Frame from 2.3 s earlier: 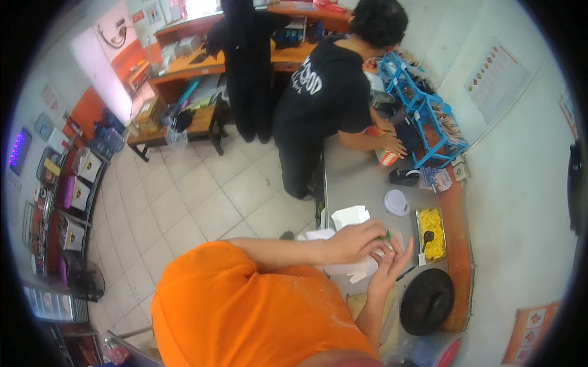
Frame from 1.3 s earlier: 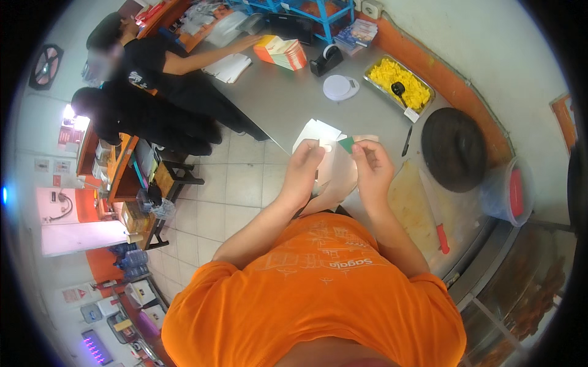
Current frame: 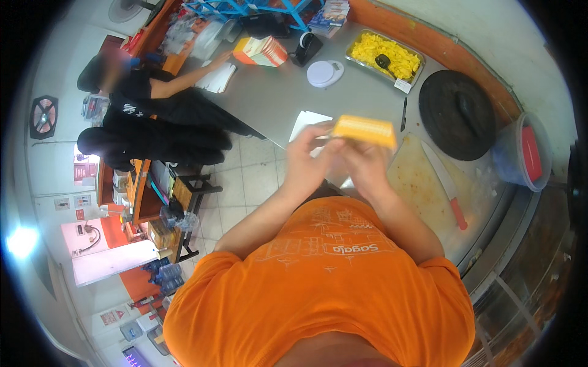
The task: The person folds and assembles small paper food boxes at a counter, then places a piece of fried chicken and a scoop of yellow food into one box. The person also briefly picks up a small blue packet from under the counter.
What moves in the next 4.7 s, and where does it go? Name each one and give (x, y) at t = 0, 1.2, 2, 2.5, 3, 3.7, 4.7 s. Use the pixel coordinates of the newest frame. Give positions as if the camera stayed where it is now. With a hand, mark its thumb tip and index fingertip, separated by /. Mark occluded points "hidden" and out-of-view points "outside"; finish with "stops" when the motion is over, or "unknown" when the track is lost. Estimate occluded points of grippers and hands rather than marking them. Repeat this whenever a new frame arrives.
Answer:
printed paper food box: (354, 147) (271, 185) (236, 262) (257, 273) (287, 302) (302, 293) (305, 307)
left hand: (331, 140)/(334, 133) (266, 217)/(258, 209) (248, 286)/(248, 283) (276, 293)/(272, 292) (294, 310)/(296, 313) (309, 304)/(312, 302) (297, 298)/(295, 299)
right hand: (338, 144)/(336, 127) (265, 183)/(270, 193) (252, 274)/(249, 272) (266, 284)/(266, 287) (290, 293)/(283, 298) (292, 276)/(294, 274) (286, 284)/(289, 282)

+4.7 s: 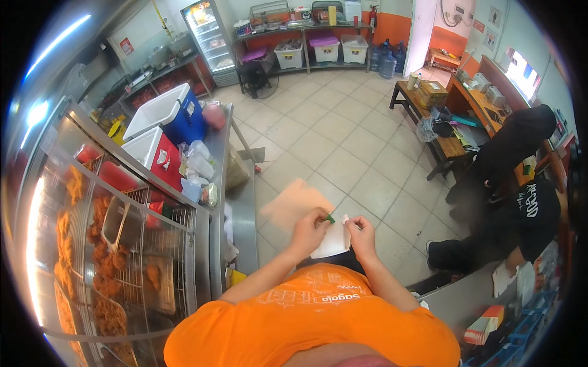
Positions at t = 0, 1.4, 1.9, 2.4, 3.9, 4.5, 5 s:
printed paper food box: (312, 218) (314, 231) (322, 240) (339, 228) (335, 247) (341, 232) (346, 233)
left hand: (328, 222)/(328, 218) (336, 228)/(339, 227) (339, 236)/(345, 230) (324, 211)/(321, 201) (331, 228)/(336, 224) (318, 225)/(323, 220) (332, 233)/(333, 228)
right hand: (347, 222)/(347, 225) (343, 234)/(343, 230) (342, 228)/(339, 221) (343, 233)/(341, 237) (351, 223)/(348, 214) (340, 211)/(340, 208) (346, 215)/(348, 212)

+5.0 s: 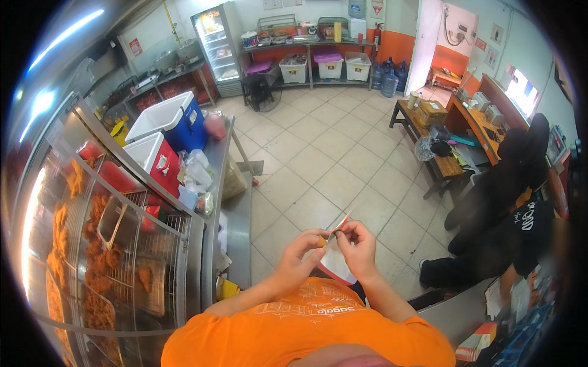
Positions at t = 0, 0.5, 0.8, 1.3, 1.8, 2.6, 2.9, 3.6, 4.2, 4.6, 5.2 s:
printed paper food box: (335, 252) (338, 249) (334, 254) (333, 248) (330, 246) (309, 250) (312, 254) (333, 249) (327, 256) (329, 259) (308, 232)
left hand: (321, 251)/(323, 246) (328, 249)/(327, 239) (319, 239)/(324, 235) (325, 241)/(327, 234) (324, 242)/(325, 234) (291, 230)/(293, 225) (295, 232)/(298, 227) (276, 213)/(282, 211) (311, 228)/(313, 223) (314, 230)/(311, 215) (314, 221)/(294, 186)
right hand: (337, 234)/(338, 232) (336, 240)/(341, 237) (333, 243)/(334, 237) (333, 238)/(331, 232) (343, 237)/(330, 231) (335, 227)/(332, 220) (344, 235)/(339, 233) (362, 219)/(356, 218) (340, 220)/(336, 222) (342, 224)/(338, 224) (327, 244)/(325, 238)

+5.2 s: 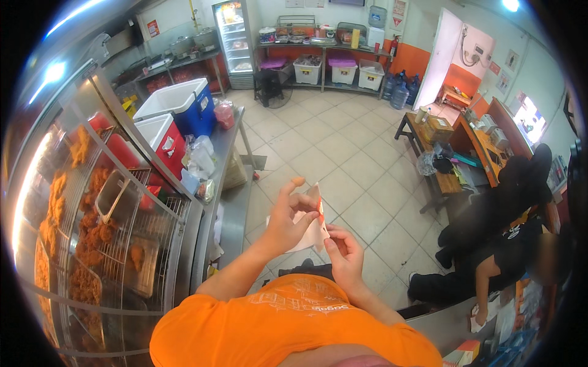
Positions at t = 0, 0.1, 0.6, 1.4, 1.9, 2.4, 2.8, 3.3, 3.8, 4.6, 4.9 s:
printed paper food box: (309, 227) (306, 229) (304, 234) (309, 225) (309, 234) (301, 233) (293, 230) (302, 222) (331, 229) (332, 235) (347, 240)
left hand: (316, 217)/(301, 180) (314, 219)/(299, 182) (310, 223)/(291, 188) (320, 235)/(308, 209) (319, 240)/(303, 207) (321, 240)/(308, 213) (319, 239)/(309, 216) (324, 243)/(323, 217) (320, 241)/(317, 213) (317, 237)/(308, 215) (329, 246)/(322, 219)
right hand: (326, 241)/(324, 235) (325, 245)/(324, 238) (320, 244)/(318, 239) (330, 241)/(330, 233) (331, 241)/(329, 235) (331, 240)/(328, 234) (328, 240)/(326, 236) (333, 236)/(334, 230) (344, 232)/(349, 216) (344, 242)/(335, 232) (348, 255)/(339, 247)

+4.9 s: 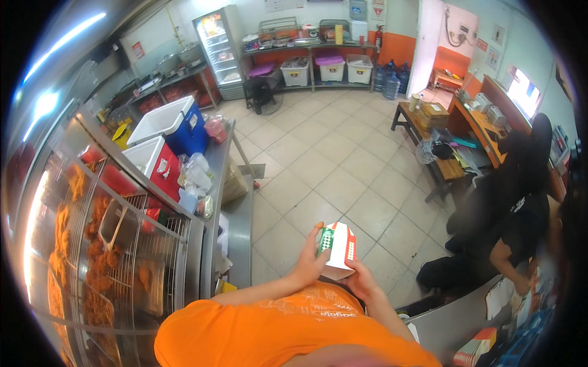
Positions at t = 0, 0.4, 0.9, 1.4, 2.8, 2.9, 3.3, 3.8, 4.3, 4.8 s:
printed paper food box: (336, 250) (417, 270) (441, 341) (442, 335) stops
printed paper food box: hidden (393, 347) (393, 347) (395, 344) (371, 256) (358, 240) (339, 241) (341, 252) (328, 256) (305, 245)
left hand: (328, 252)/(318, 225) (337, 276)/(341, 252) (347, 286)/(354, 273) (352, 281)/(355, 271) (358, 254)/(358, 240) (337, 239)/(336, 231) (318, 244)/(313, 233) (333, 261)/(336, 253) (313, 234)/(311, 226) (321, 247)/(319, 237)
right hand: (348, 258)/(339, 251) (395, 280)/(403, 274) (413, 349)/(431, 354) (397, 344)/(416, 333) (382, 235)/(384, 224) (375, 216)/(379, 205) (358, 230)/(357, 222) (351, 243)/(352, 239) (339, 243)/(338, 242) (330, 245)/(328, 241)

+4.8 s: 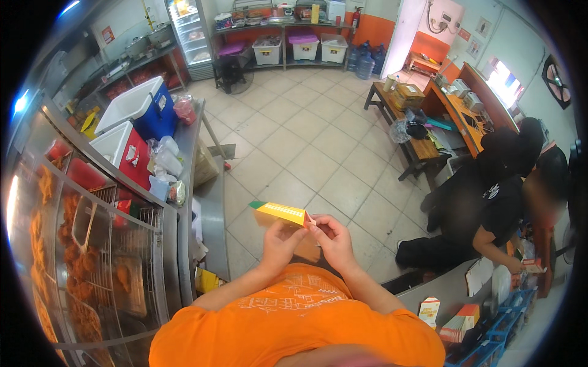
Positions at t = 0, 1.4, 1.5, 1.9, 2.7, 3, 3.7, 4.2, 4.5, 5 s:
printed paper food box: (289, 229) (286, 235) (288, 236) (337, 226) (310, 208) (307, 225) (309, 231) (318, 228) (315, 229) (316, 218)
left hand: (304, 230)/(301, 219) (300, 231)/(308, 219) (301, 231)/(309, 218) (307, 234)/(298, 215) (301, 232)/(298, 225) (290, 226)/(292, 222) (292, 228)/(295, 224) (300, 229)/(303, 225) (281, 219)/(278, 217) (284, 231)/(270, 212)
right hand: (312, 227)/(310, 224) (310, 229)/(307, 220) (313, 226)/(310, 218) (367, 206)/(368, 197) (314, 226)/(317, 217) (320, 219)/(321, 212) (311, 226)/(310, 221) (305, 223)/(305, 215) (292, 243)/(291, 219) (326, 221)/(314, 215)

